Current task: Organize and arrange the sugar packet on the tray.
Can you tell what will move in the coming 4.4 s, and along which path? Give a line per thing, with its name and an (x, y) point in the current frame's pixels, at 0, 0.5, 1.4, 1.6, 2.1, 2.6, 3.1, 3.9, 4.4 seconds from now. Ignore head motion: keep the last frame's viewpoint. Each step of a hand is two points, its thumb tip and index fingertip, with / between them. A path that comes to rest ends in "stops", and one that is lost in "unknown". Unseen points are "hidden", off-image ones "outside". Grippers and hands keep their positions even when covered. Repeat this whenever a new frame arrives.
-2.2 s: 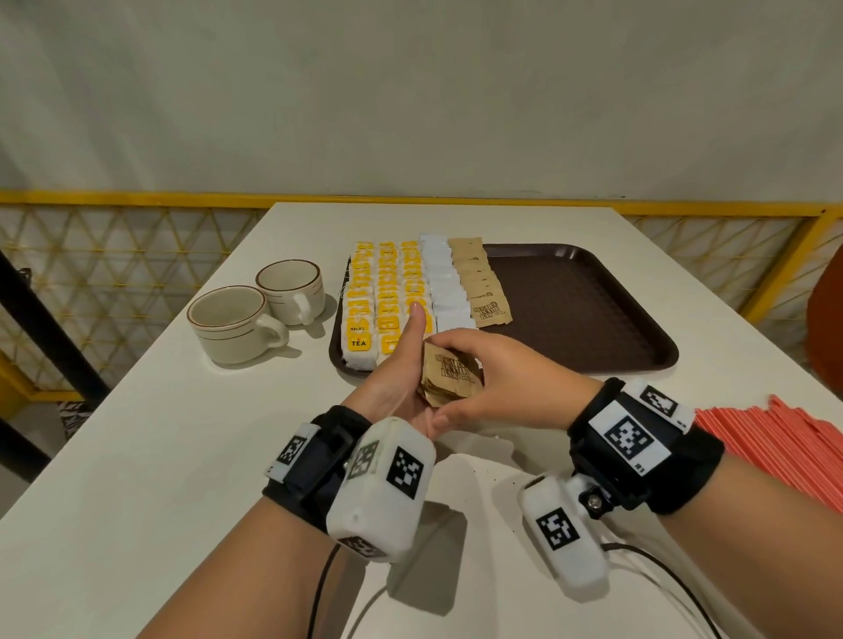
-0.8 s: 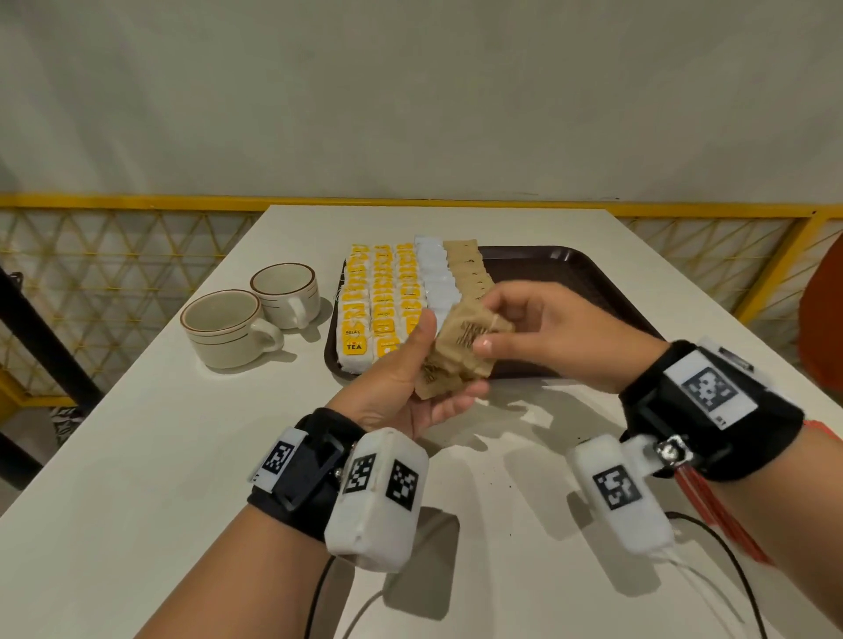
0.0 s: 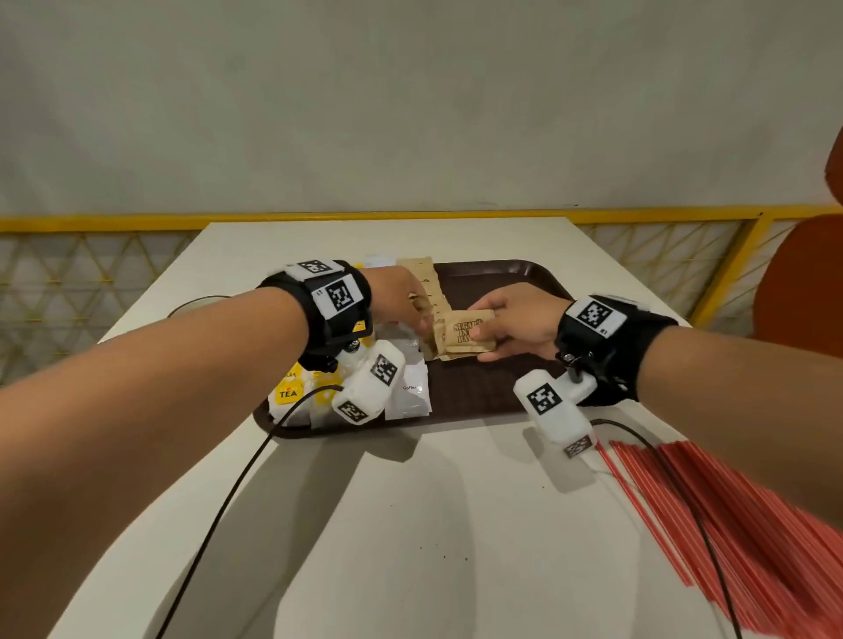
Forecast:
brown sugar packet: (466, 331) (461, 342) (451, 354) stops
brown sugar packet: hidden hidden hidden hidden (425, 297) (450, 333) (463, 372) (460, 393) (459, 388)
left hand: (431, 330)/(419, 322) (431, 318)/(414, 319) (434, 332)/(419, 324) (430, 326)/(417, 319) (445, 260)/(458, 288) (467, 299)/(486, 308) (442, 352)/(448, 354) (445, 360)/(440, 357) (446, 356)/(432, 349)
right hand: (472, 339)/(463, 325) (466, 344)/(460, 331) (469, 357)/(470, 338) (471, 365)/(472, 342) (467, 329)/(470, 321) (463, 330)/(460, 327) (484, 373)/(487, 371) (470, 394)/(481, 369) (470, 387)/(481, 363)

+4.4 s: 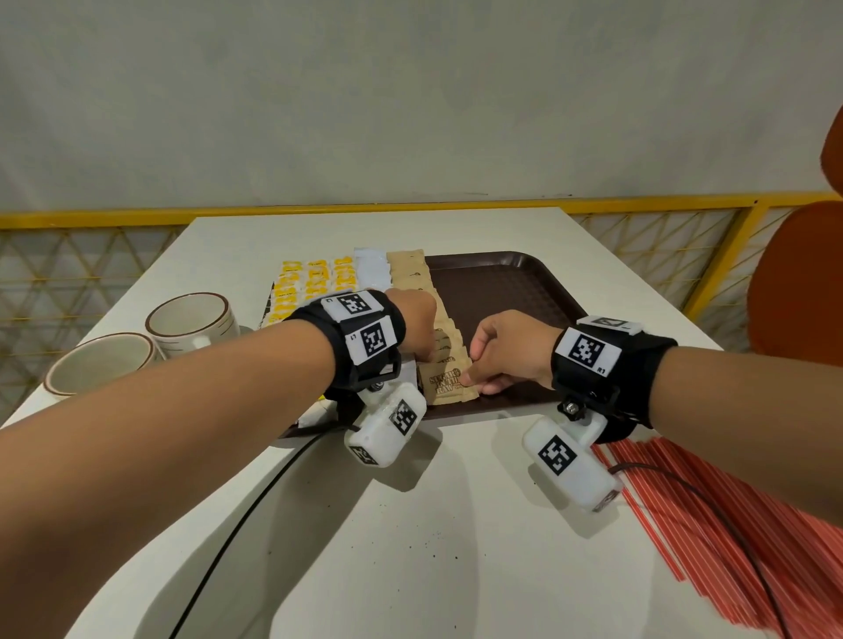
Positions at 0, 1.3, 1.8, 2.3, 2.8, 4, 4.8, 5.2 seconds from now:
left hand: (437, 351)/(423, 344) (415, 315)/(406, 313) (414, 318)/(403, 315) (418, 315)/(405, 308) (419, 322)/(406, 316) (424, 325)/(417, 321) (412, 324)/(410, 326) (430, 351)/(429, 345)
right hand: (462, 382)/(473, 358) (446, 335)/(452, 331) (448, 333)/(453, 333) (449, 333)/(454, 327) (447, 339)/(455, 324) (452, 328)/(458, 328) (454, 344)/(465, 339) (456, 363)/(463, 342)

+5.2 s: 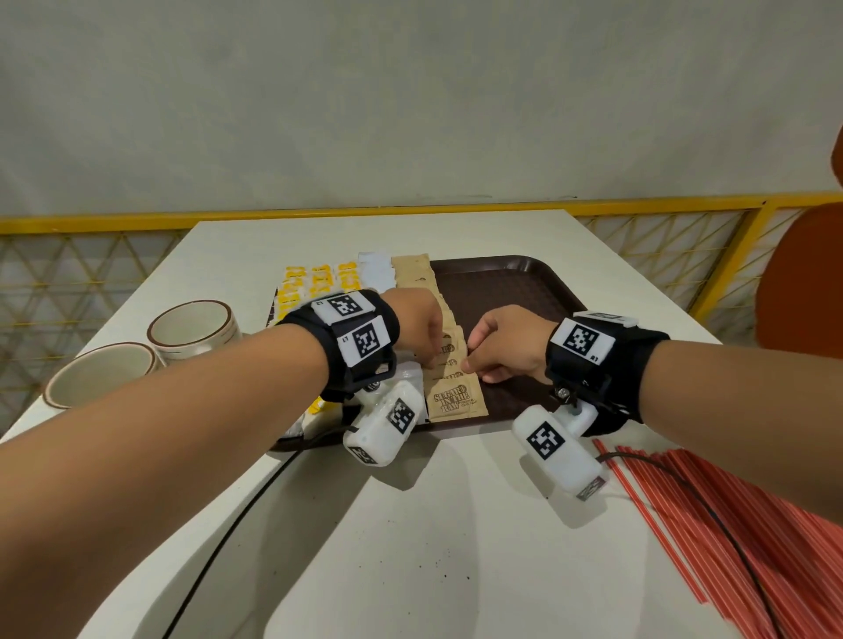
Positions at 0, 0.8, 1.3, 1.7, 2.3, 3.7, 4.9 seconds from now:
left hand: (437, 359)/(436, 353) (428, 331)/(423, 327) (413, 322)/(411, 321) (369, 279)/(391, 271) (360, 293)/(382, 276) (375, 401)/(394, 364) (369, 387)/(390, 355)
right hand: (464, 371)/(471, 350) (457, 351)/(482, 341) (468, 388)/(479, 366) (456, 347)/(441, 344) (451, 333)/(450, 329) (422, 378)/(417, 374) (412, 356)/(404, 336)

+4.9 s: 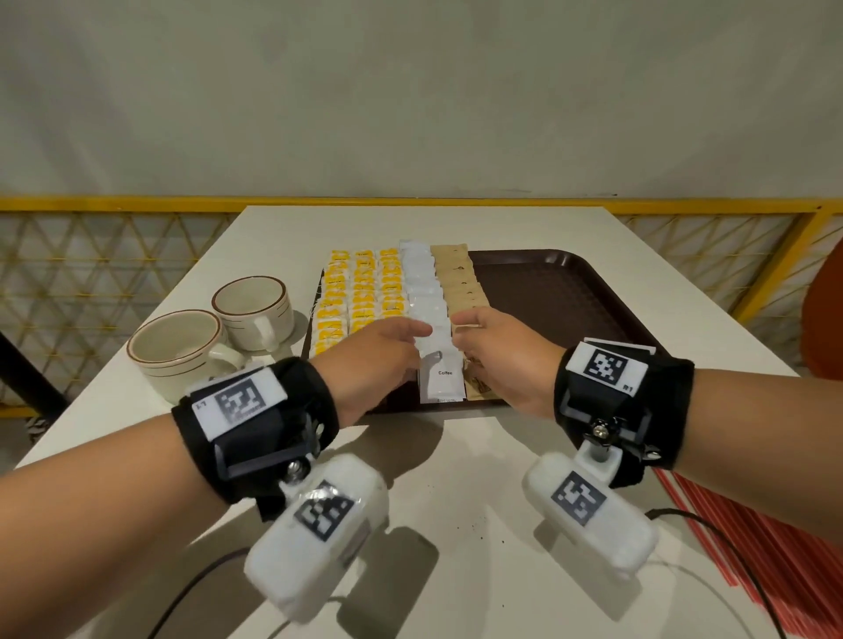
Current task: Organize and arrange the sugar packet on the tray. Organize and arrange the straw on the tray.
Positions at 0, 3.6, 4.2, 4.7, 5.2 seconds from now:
large bundle of red straws: (803, 553) (816, 495) (828, 436) (544, 454) (490, 510)
right hand: (453, 337)/(445, 319) (721, 477)/(743, 451) (708, 411)/(718, 386) (468, 416)/(486, 366) (422, 467)/(449, 396)

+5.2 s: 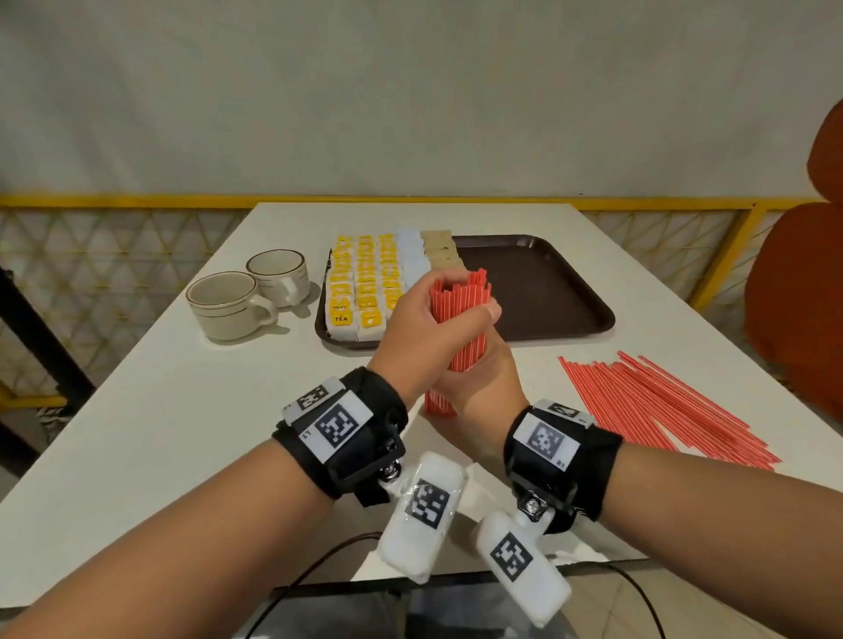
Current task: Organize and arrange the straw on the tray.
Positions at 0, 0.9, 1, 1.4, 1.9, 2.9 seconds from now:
large bundle of red straws: (456, 340) (449, 371) (449, 375) (454, 383) (467, 328) (498, 251)
left hand: (498, 304)/(480, 274) (482, 293)/(468, 335) (478, 299)/(464, 336) (484, 322)/(487, 334) (497, 319)/(488, 264) (531, 220)/(518, 224)
right hand: (415, 355)/(434, 310) (414, 378)/(423, 359) (415, 385)/(426, 365) (420, 393)/(427, 386) (440, 362)/(431, 319) (470, 290)/(471, 269)

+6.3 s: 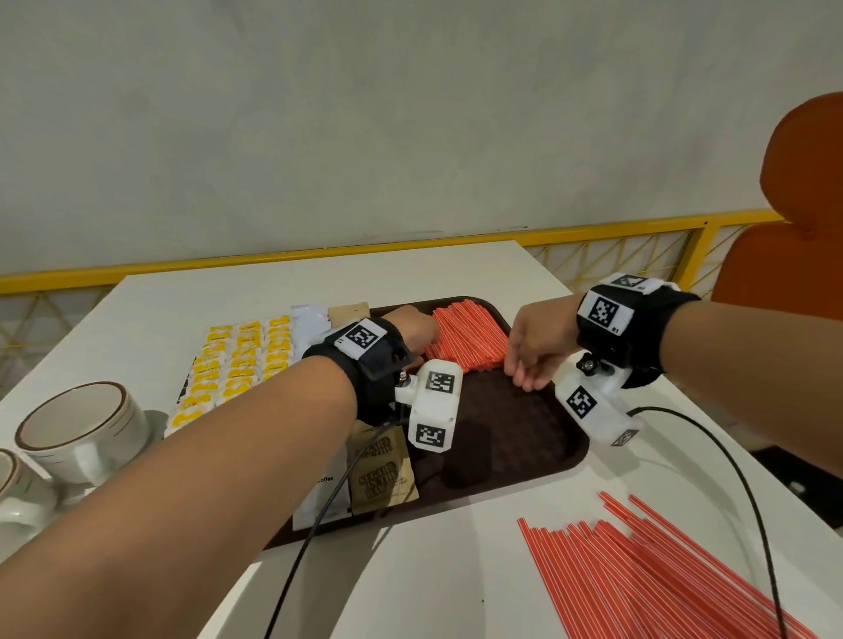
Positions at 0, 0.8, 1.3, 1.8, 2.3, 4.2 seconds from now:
large bundle of red straws: (465, 336) (471, 324) (472, 335) (473, 335) (464, 335) (455, 372)
small bundle of red straws: (645, 580) (645, 580) (645, 580) (645, 580) (645, 580) (580, 529)
left hand: (435, 337)/(432, 339) (473, 376)/(454, 349) (430, 335)/(427, 332) (444, 339)/(446, 338) (439, 341)/(436, 337) unknown
right hand: (532, 361)/(514, 375) (497, 369)/(475, 378) (505, 324)/(485, 329) (497, 325)/(478, 328) (508, 357)/(499, 375) (565, 617)/(570, 618)

